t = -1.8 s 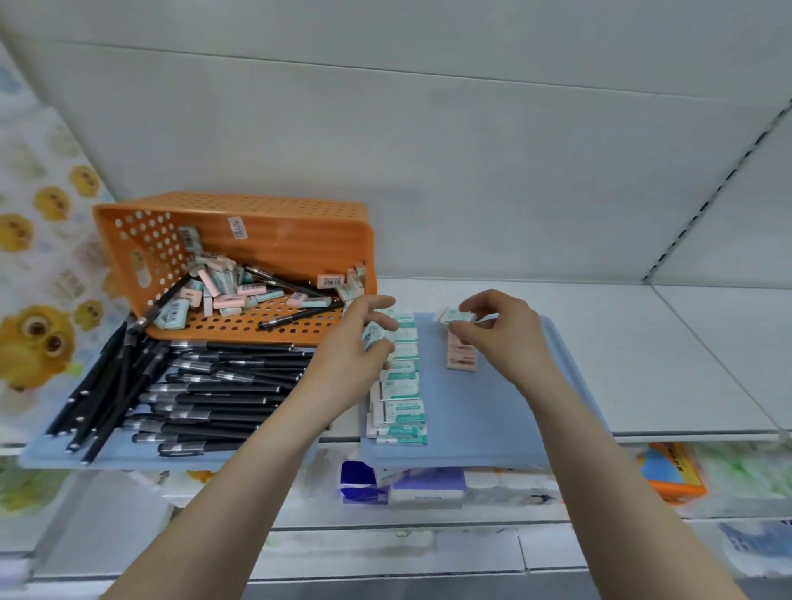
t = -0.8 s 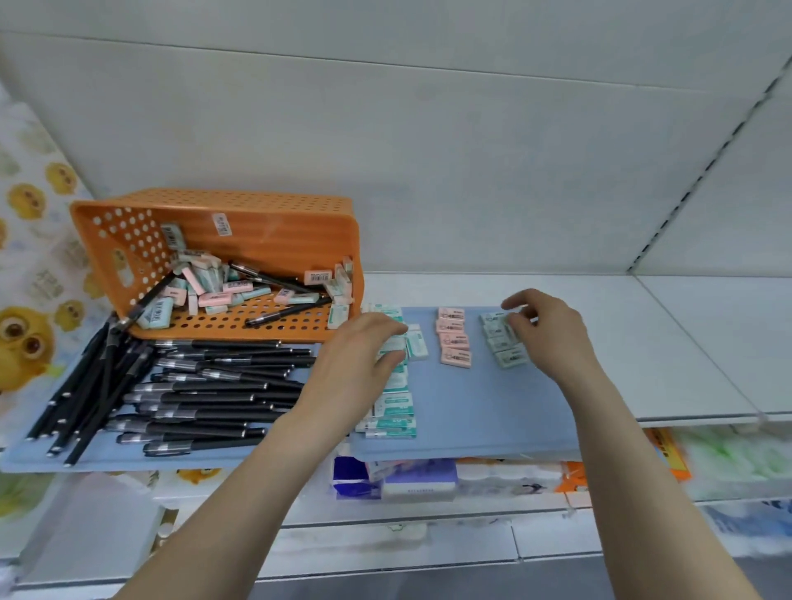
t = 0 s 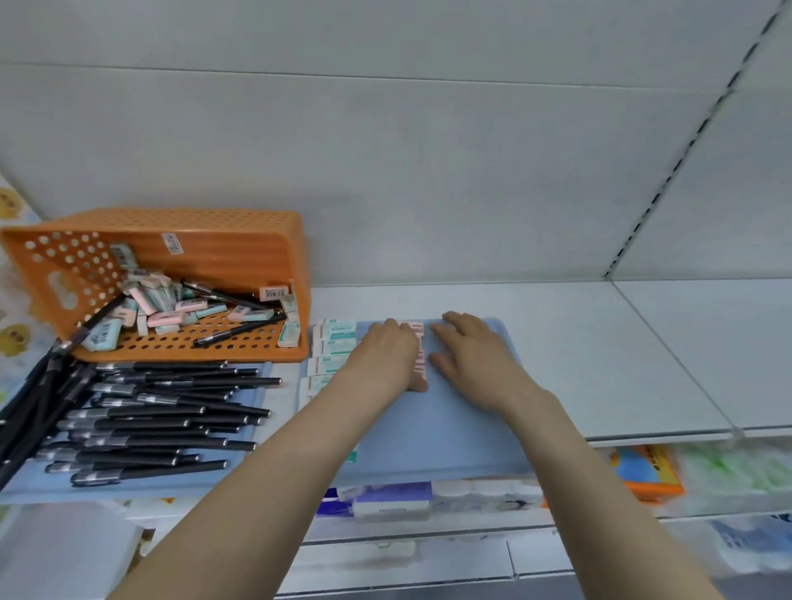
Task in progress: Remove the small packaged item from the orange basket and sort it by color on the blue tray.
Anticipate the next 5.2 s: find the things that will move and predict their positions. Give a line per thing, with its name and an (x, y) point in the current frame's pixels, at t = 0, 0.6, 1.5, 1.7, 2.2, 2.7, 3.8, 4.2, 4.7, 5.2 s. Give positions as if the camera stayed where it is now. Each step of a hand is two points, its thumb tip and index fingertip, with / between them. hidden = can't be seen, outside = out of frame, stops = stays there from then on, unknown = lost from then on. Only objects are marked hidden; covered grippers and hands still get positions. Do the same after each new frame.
handful of pink and green erasers: hidden hidden hidden hidden hidden (150, 258) (117, 294) (226, 338) (271, 357) (299, 356)
teal and white eraser: hidden hidden hidden hidden hidden hidden (179, 333) (348, 338) (375, 373) (363, 407)
black pen: (225, 296) (225, 296) (225, 296) (225, 296) (223, 288) (231, 257) hidden hidden hidden hidden
left hand: (422, 379)/(405, 341) (407, 346)/(401, 321) (177, 298)/(171, 275) (179, 299)/(177, 271) (196, 286)/(185, 265) (161, 252)/(154, 253) (114, 268)/(125, 274) (233, 293)/(251, 316) (274, 345)/(296, 330) (301, 334)/(312, 328)
right hand: (435, 353)/(437, 328) (459, 315)/(444, 296) (232, 303)/(240, 295) (232, 302)/(237, 291) (236, 295)/(242, 291) (217, 258)/(222, 251) (185, 333)/(171, 312) (358, 329)/(352, 321) (382, 359)/(372, 352) (362, 420)/(361, 397)

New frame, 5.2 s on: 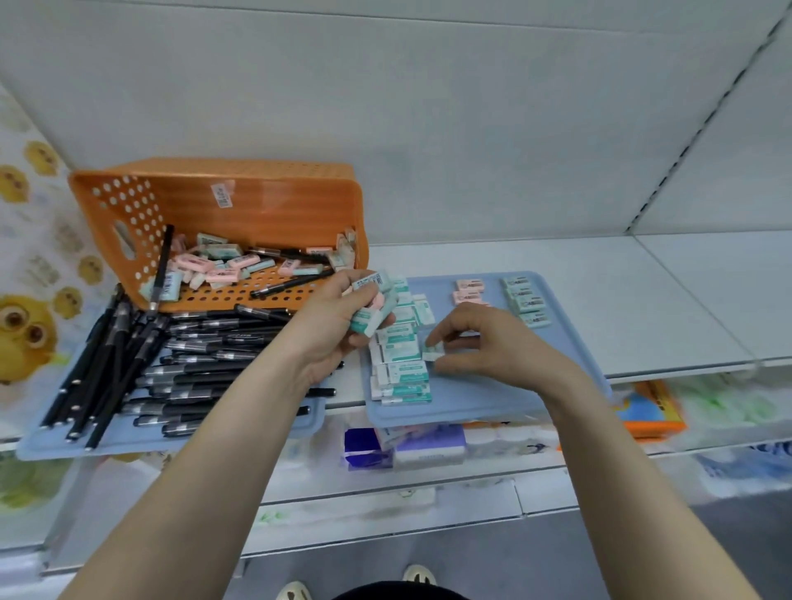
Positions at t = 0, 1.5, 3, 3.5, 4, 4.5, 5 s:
handful of pink and green erasers: (372, 306) (448, 289) (461, 282) (460, 281) (452, 273) (386, 281) (386, 292)
small green eraser: hidden (534, 277) (521, 269) (521, 278) (523, 286) (526, 295) (526, 295)
teal and white eraser: hidden (439, 300) (466, 286) (467, 285) (469, 281) (436, 323) (425, 328)
small pink eraser: hidden hidden (454, 272) (453, 271) (451, 269) (375, 277) (376, 290)
left hand: (375, 283)/(382, 279) (439, 275)/(460, 262) (463, 287)/(460, 261) (469, 284)/(459, 261) (472, 291)/(462, 254) (390, 283)/(387, 253) (391, 303)/(382, 269)
right hand: (435, 363)/(431, 343) (552, 286)/(549, 265) (527, 263)/(508, 259) (508, 280)/(500, 276) (487, 281)/(484, 271) (448, 311)/(453, 314) (438, 299)/(435, 302)

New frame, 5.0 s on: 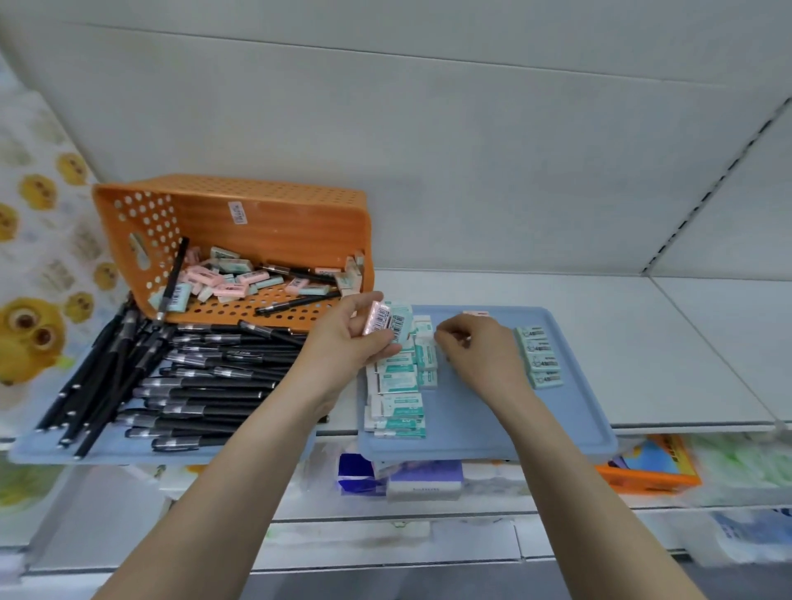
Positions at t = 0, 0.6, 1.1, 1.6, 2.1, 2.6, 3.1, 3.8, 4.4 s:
small green eraser: (400, 322) (560, 355) (561, 407) (557, 411) (544, 399) stops
small pink eraser: (377, 318) (460, 329) (501, 352) (493, 347) (491, 346) (492, 389) (487, 406) (478, 370) hidden
left hand: (392, 332)/(386, 297) (450, 327)/(463, 326) (510, 354)/(506, 346) (495, 350)/(497, 339) (474, 343)/(484, 333) (420, 356)/(421, 335) (419, 357)/(420, 337) (418, 354)/(420, 332) (189, 289)/(207, 256)
right hand: (440, 331)/(437, 334) (556, 372)/(552, 355) (579, 417)/(560, 395) (575, 413)/(542, 394) (507, 351)/(502, 337) (515, 377)/(498, 367) (498, 382)/(473, 361) (473, 367)/(467, 355) (247, 290)/(244, 251)

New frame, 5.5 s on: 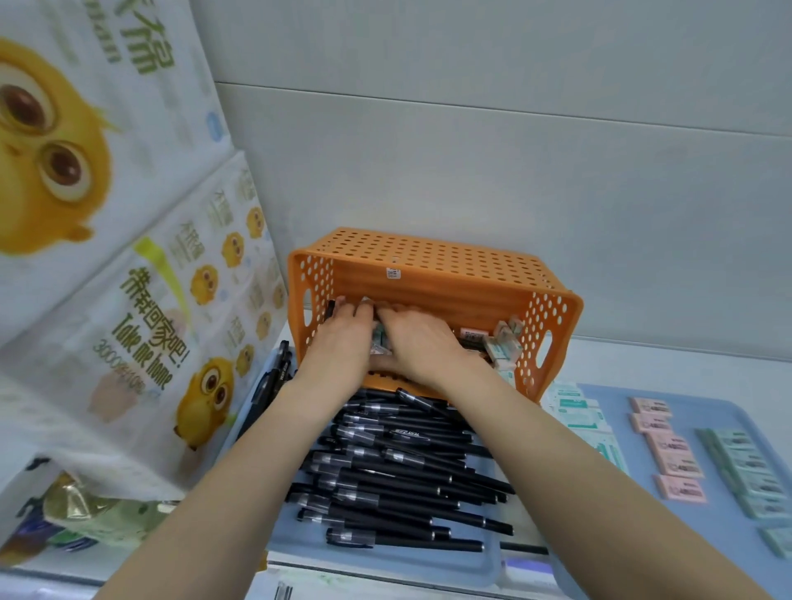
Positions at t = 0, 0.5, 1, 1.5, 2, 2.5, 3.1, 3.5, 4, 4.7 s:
handful of mixed erasers: (379, 336) (389, 333) (397, 316) (402, 313) (457, 353) (519, 387) (492, 433) (547, 445) (363, 352) (389, 365)
small pink eraser: hidden hidden (413, 307) (423, 302) (632, 401) (679, 440) (660, 424) (673, 435) (695, 451) (695, 451)
black pen: hidden hidden hidden hidden (503, 359) (565, 380) (555, 436) (631, 459) (481, 415) hidden
small pink eraser: hidden hidden (403, 320) (431, 392) (431, 392) (431, 392) (431, 392) (431, 392) (431, 392) (425, 387)
teal and white eraser: hidden hidden hidden (384, 297) (452, 326) (511, 357) (486, 396) (556, 407) (360, 322) (392, 337)
left hand: (371, 347)/(370, 304) (364, 340)/(374, 307) (380, 298)/(397, 296) (393, 299)/(411, 299) (451, 326)/(464, 340) (511, 360)/(529, 377) (486, 400)/(500, 428) (551, 407)/(559, 443) (361, 323)/(379, 344) (389, 339)/(405, 343)
right hand: (358, 359)/(371, 307) (389, 347)/(387, 325) (384, 329)/(385, 284) (421, 316)/(420, 288) (647, 406)/(635, 382) (704, 442)/(684, 424) (673, 432)/(662, 416) (680, 391)/(659, 396) (517, 411)/(516, 408) (428, 389)/(426, 374)

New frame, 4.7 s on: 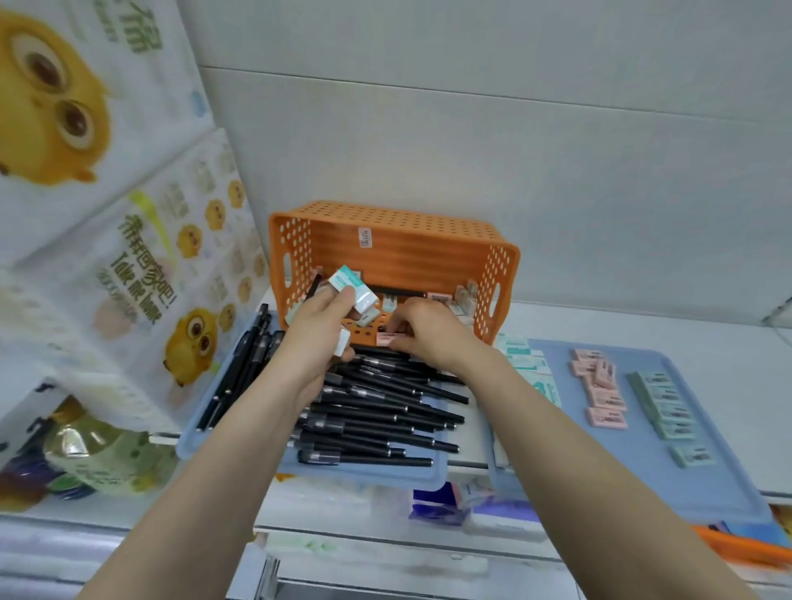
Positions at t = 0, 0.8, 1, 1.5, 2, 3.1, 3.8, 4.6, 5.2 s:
handful of mixed erasers: (349, 309) (553, 360) (545, 357) (538, 357) (556, 364) (552, 370) (488, 353) hidden hidden
small pink eraser: (387, 339) (607, 391) (611, 401) (611, 401) hidden hidden hidden hidden hidden
teal and white eraser: (351, 286) (563, 330) (551, 331) (544, 333) (570, 346) (581, 353) (538, 347) hidden hidden
teal and white eraser: hidden hidden hidden hidden hidden hidden (493, 350) (538, 361) hidden
small pink eraser: hidden hidden hidden hidden hidden hidden (477, 353) (496, 346) (677, 371)
left hand: (349, 287)/(364, 292) (559, 334)/(549, 360) (547, 337)/(546, 361) (546, 340)/(537, 365) (566, 343)/(563, 375) (565, 342)/(564, 365) (511, 369)/(506, 334) (527, 361)/(515, 319) (618, 403)/(622, 351)
right hand: (391, 342)/(389, 330) (605, 389)/(623, 384) (622, 376)/(635, 385) (605, 366)/(604, 363) (588, 385)/(604, 366) (588, 332)/(585, 329) (548, 337)/(542, 332) (556, 364)/(563, 365) (683, 371)/(679, 358)

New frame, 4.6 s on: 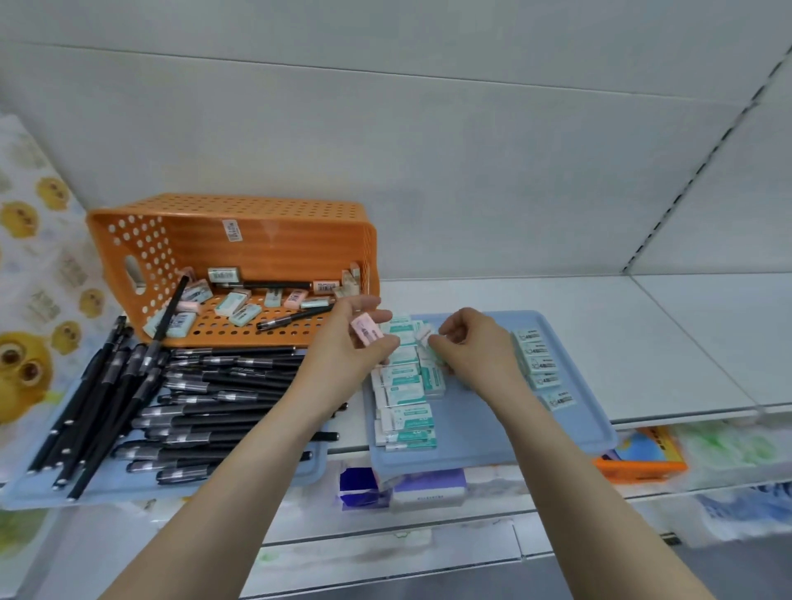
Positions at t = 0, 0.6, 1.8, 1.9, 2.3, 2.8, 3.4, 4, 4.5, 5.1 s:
small pink eraser: (366, 328) (532, 327) (500, 398) stops
black pen: (265, 285) (265, 285) (265, 285) (265, 285) (265, 285) (278, 284) (215, 245) hidden hidden hidden
black pen: (295, 317) (295, 317) (295, 317) (295, 317) (295, 317) (286, 326) (253, 359) hidden hidden hidden
bunch of green and white erasers: hidden hidden hidden hidden hidden hidden (200, 289) (200, 289) (231, 284) (226, 277)
left hand: (397, 338)/(384, 298) (483, 366)/(484, 315) (509, 390)/(484, 376) (499, 393)/(476, 381) (273, 322)/(261, 296) (242, 293)/(255, 279) (196, 257)/(206, 247) (225, 324)/(228, 305) (270, 312)/(260, 291) (270, 294)/(257, 282)
right hand: (435, 337)/(441, 337) (537, 327)/(534, 315) (503, 343)/(490, 335) (497, 329)/(487, 322) (365, 314)/(345, 297) (313, 316)/(294, 308) (258, 367)/(259, 358) (328, 295)/(330, 281) (313, 310)/(324, 286) (283, 314)/(307, 272)

